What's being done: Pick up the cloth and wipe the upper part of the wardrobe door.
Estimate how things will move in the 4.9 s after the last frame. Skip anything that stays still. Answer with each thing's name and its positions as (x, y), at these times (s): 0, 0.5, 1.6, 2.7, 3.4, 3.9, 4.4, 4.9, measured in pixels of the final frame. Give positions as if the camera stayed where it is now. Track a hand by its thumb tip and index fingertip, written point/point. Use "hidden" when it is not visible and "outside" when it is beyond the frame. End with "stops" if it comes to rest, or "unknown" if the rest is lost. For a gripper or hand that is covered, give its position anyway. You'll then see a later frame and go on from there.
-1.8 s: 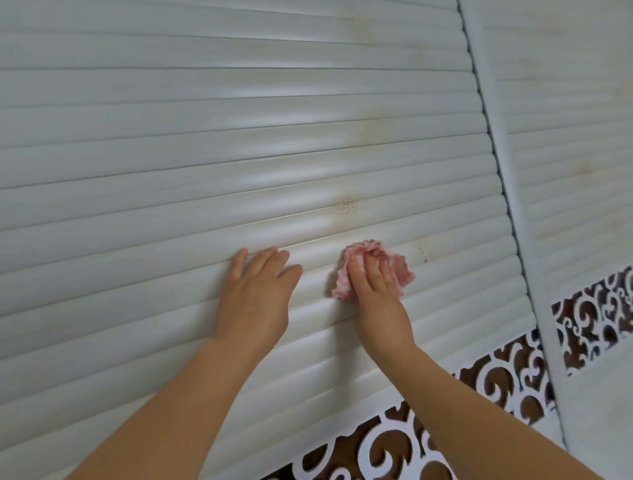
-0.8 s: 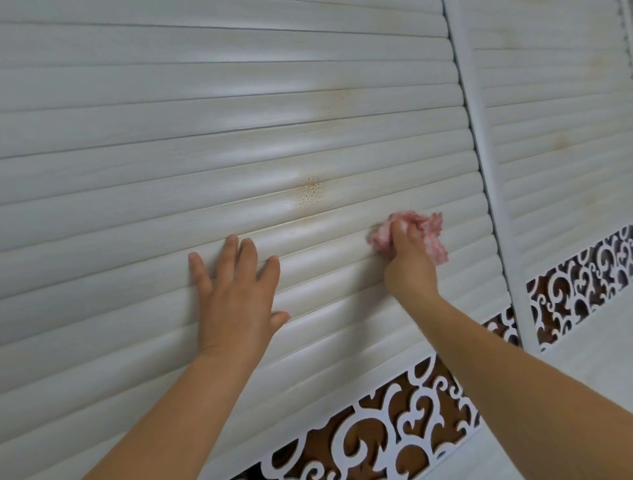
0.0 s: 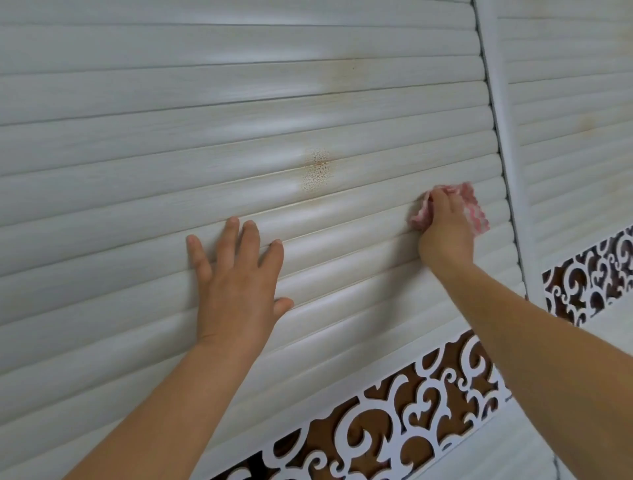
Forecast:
pink and white cloth: (450, 209) (402, 225) (448, 224) (391, 196) (324, 203) (391, 172) (269, 180) (388, 149)
left hand: (276, 313)/(263, 256) (277, 316)/(261, 257) (316, 304)/(276, 247) (300, 314)/(255, 239) (293, 319)/(228, 227) (296, 313)/(233, 236) (296, 308)/(232, 233) (292, 309)/(226, 242)
right hand: (433, 229)/(428, 195) (394, 250)/(384, 212) (438, 246)/(435, 205) (391, 204)/(384, 196) (314, 220)/(303, 200) (392, 178)/(400, 159) (250, 210)/(248, 180) (371, 156)/(369, 156)

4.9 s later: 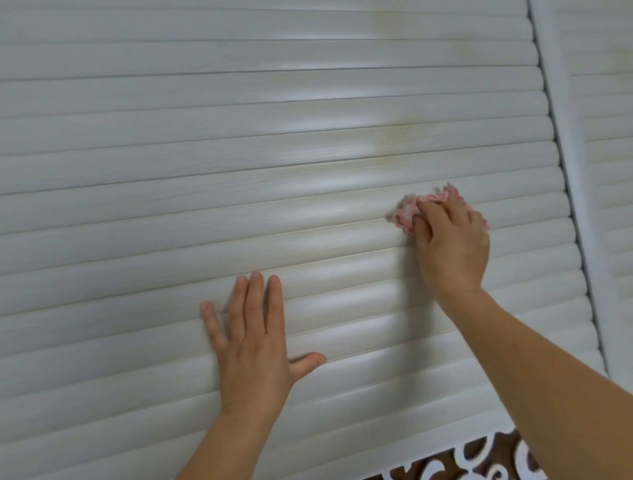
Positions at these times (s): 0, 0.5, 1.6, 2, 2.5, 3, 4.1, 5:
pink and white cloth: (435, 210) (339, 224) (314, 204) (407, 194) (450, 165) (338, 168) (408, 132) (418, 123)
left hand: (321, 363)/(267, 287) (320, 364)/(267, 289) (252, 290)/(253, 267) (239, 242)/(257, 216) (267, 212)/(290, 183) (267, 194)/(282, 169) (265, 203)/(281, 171) (270, 196)/(280, 168)
right hand: (416, 216)/(416, 213) (328, 248)/(322, 233) (299, 227)/(293, 204) (378, 204)/(383, 189) (422, 176)/(423, 164) (327, 192)/(325, 168) (385, 154)/(383, 129) (395, 143)/(396, 130)

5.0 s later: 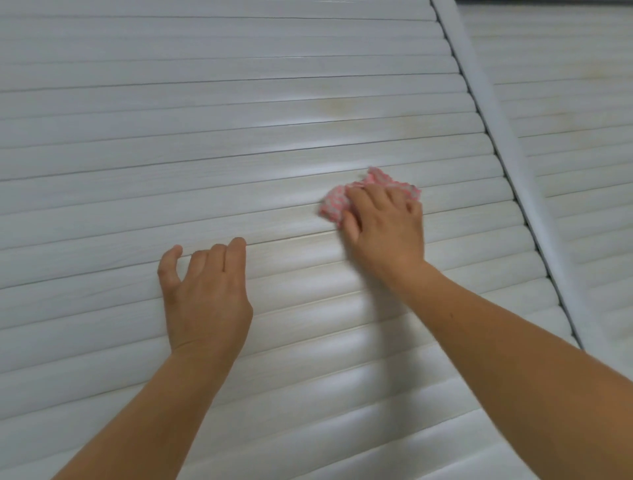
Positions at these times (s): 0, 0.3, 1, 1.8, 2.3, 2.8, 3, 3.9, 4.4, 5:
pink and white cloth: (369, 195) (423, 192) (329, 199) (281, 147) (216, 160) (242, 148) (278, 140) (373, 123) (397, 125) (412, 120)
left hand: (208, 284)/(225, 251) (214, 281)/(226, 249) (188, 288)/(226, 246) (137, 268)/(178, 253) (129, 269)/(173, 245) (166, 226)/(198, 209) (203, 219)/(232, 205) (262, 183)/(286, 178) (272, 183)/(289, 169) (270, 183)/(287, 175)
right hand: (347, 216)/(350, 202) (397, 201)/(402, 193) (294, 220)/(303, 192) (253, 164)/(262, 129) (199, 181)/(191, 146) (221, 168)/(210, 135) (259, 160)/(251, 127) (346, 134)/(350, 110) (377, 138)/(376, 109) (387, 127)/(387, 109)

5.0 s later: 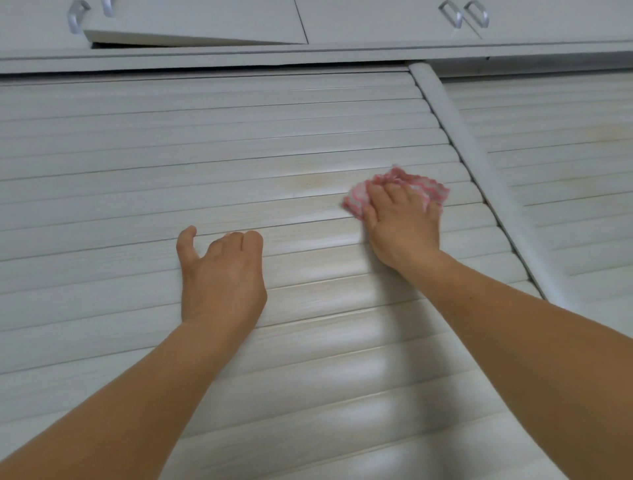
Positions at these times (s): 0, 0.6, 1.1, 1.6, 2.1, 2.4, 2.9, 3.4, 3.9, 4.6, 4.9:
pink and white cloth: (395, 193) (451, 201) (335, 218) (338, 190) (246, 191) (334, 172) (347, 168) (332, 161) (261, 155) (211, 148) (248, 156)
left hand: (224, 267)/(248, 256) (223, 270)/(245, 257) (215, 269)/(242, 262) (205, 264)/(228, 259) (167, 254)/(193, 240) (197, 235)/(224, 200) (196, 232)/(228, 200) (196, 231)/(229, 198) (177, 234)/(216, 209) (157, 237)/(204, 215) (167, 236)/(195, 225)
right hand: (366, 201)/(368, 182) (430, 204)/(441, 202) (324, 234)/(326, 228) (312, 199)/(324, 170) (225, 205)/(217, 174) (311, 182)/(312, 155) (332, 174)/(339, 158) (315, 167)/(318, 169) (238, 169)/(243, 139) (184, 161)/(186, 137) (229, 167)/(225, 150)

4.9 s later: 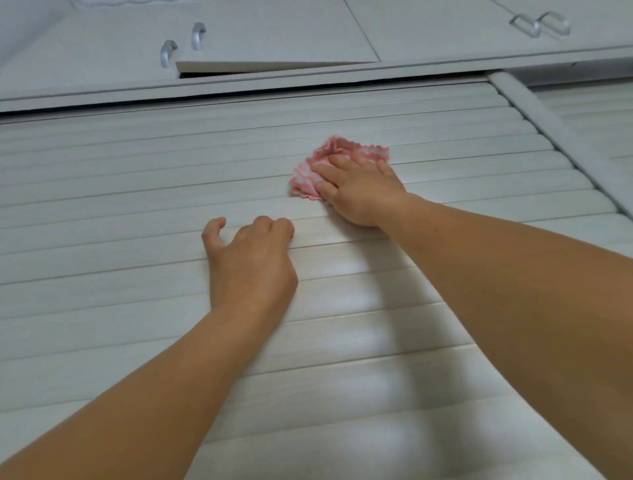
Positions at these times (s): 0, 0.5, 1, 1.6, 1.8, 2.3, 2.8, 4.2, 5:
pink and white cloth: (335, 166) (528, 159) (391, 192) (523, 192) (580, 188) (464, 221) (459, 221) outside outside
left hand: (265, 246)/(288, 237) (290, 240)/(305, 222) (291, 258)/(309, 227) (311, 275)/(335, 244) (309, 273)/(334, 246) (315, 278)/(337, 237) (277, 303)/(308, 264) outside outside
right hand: (318, 178)/(310, 163) (498, 163)/(504, 155) (383, 204)/(381, 182) (521, 193)/(517, 189) (584, 194)/(580, 188) (464, 225)/(464, 214) (460, 227)/(460, 221) outside outside

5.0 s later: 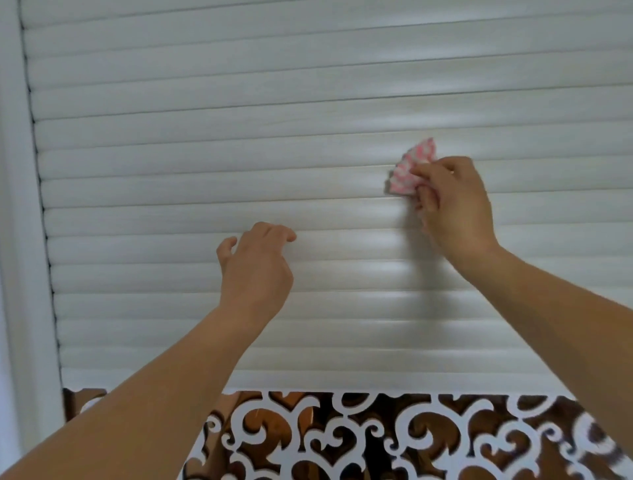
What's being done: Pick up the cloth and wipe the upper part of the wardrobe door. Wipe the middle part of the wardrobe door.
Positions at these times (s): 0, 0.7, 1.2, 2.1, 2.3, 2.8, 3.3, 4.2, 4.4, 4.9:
pink and white cloth: (413, 168) (383, 455) outside outside outside outside outside outside outside outside
left hand: (262, 254)/(292, 230) (295, 365)/(304, 346) outside outside outside outside outside outside outside outside
right hand: (428, 185)/(415, 168) (376, 413)/(376, 416) outside outside outside outside outside outside outside outside

